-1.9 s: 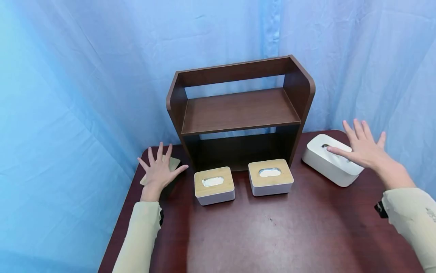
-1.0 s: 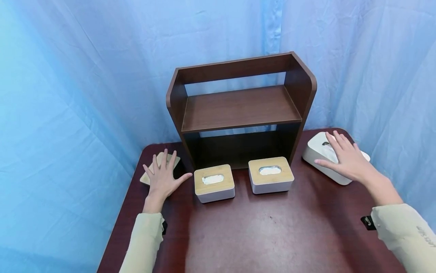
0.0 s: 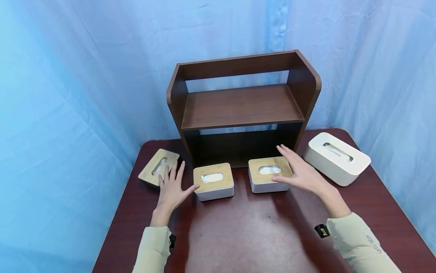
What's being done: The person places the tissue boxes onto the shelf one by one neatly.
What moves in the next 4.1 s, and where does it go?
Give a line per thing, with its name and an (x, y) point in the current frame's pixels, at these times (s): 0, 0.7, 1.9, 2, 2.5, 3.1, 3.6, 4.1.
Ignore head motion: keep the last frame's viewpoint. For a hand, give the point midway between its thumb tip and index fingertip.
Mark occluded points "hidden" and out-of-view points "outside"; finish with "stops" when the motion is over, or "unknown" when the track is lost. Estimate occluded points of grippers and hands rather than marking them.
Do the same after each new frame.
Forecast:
small white tissue box with wooden lid: (213, 181) (213, 181) (213, 181) (213, 181) (214, 176) (215, 163) (218, 148) (217, 149)
left hand: (195, 173) (201, 178) (202, 185) (202, 184) (203, 179) (204, 164) (207, 150) (207, 151)
right hand: (277, 162) (241, 174) (234, 180) (234, 180) (234, 176) (236, 163) (238, 149) (236, 149)

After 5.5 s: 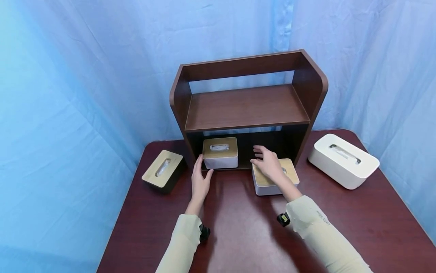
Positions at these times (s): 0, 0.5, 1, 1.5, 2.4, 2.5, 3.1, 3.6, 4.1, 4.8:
small white tissue box with wooden lid: (275, 177) (275, 177) (275, 177) (275, 177) (275, 176) (275, 176) (274, 176) (272, 175) (270, 167) (267, 151)
left hand: (211, 161) (222, 167) (240, 174) (253, 176) (260, 180) (260, 180) (258, 180) (257, 178) (254, 171) (251, 155)
right hand: (256, 152) (273, 157) (292, 163) (300, 172) (296, 179) (296, 179) (295, 179) (294, 178) (292, 170) (290, 155)

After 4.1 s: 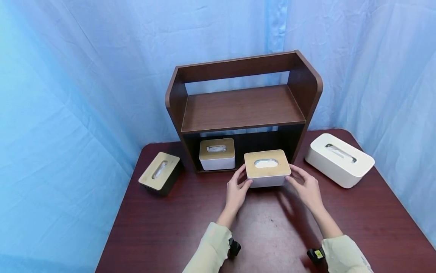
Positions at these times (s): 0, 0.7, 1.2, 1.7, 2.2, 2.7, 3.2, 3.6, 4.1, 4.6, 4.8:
small white tissue box with wooden lid: (267, 168) (263, 152) stops
left hand: (251, 171) (248, 156) (249, 153) (250, 155) (250, 155) (250, 156) (251, 159) (251, 164) (252, 171) (256, 176) (258, 178)
right hand: (289, 170) (286, 155) (285, 153) (285, 155) (285, 155) (285, 157) (285, 159) (285, 163) (300, 170) (352, 172) (364, 170)

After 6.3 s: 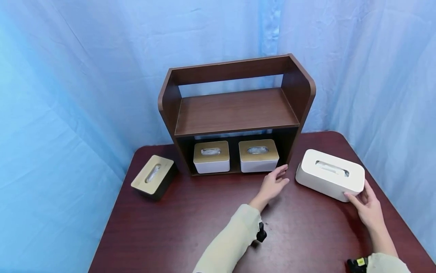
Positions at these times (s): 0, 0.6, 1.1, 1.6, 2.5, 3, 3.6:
large all-white tissue box: (330, 174) (331, 176) (331, 177) (324, 180) (300, 174) (282, 164) (257, 145)
left hand: (290, 171) (305, 176) (304, 176) (297, 177) (270, 174) (252, 169) (226, 156)
right hand: (355, 183) (356, 185) (356, 189) (352, 193) (330, 187) (315, 177) (294, 155)

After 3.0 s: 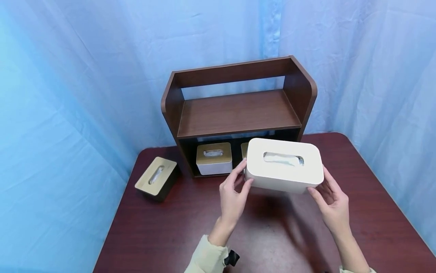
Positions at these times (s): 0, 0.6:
large all-white tissue box: (283, 165) (259, 146)
left hand: (253, 169) (228, 157)
right hand: (317, 178) (296, 156)

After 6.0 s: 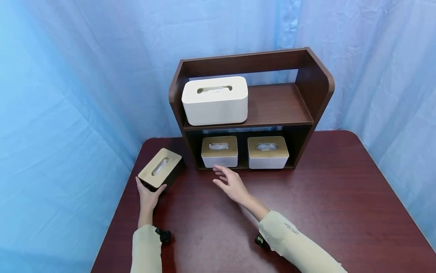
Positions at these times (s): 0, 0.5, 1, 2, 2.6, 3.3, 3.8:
black tissue box with wooden lid: (161, 169) (165, 182) (170, 185) (213, 177) (260, 145) (291, 118) (290, 115)
left hand: (155, 180) (154, 191) (159, 194) (196, 188) (236, 158) (267, 126) (267, 124)
right hand: (217, 173) (203, 181) (196, 182) (247, 183) (297, 160) (328, 130) (325, 127)

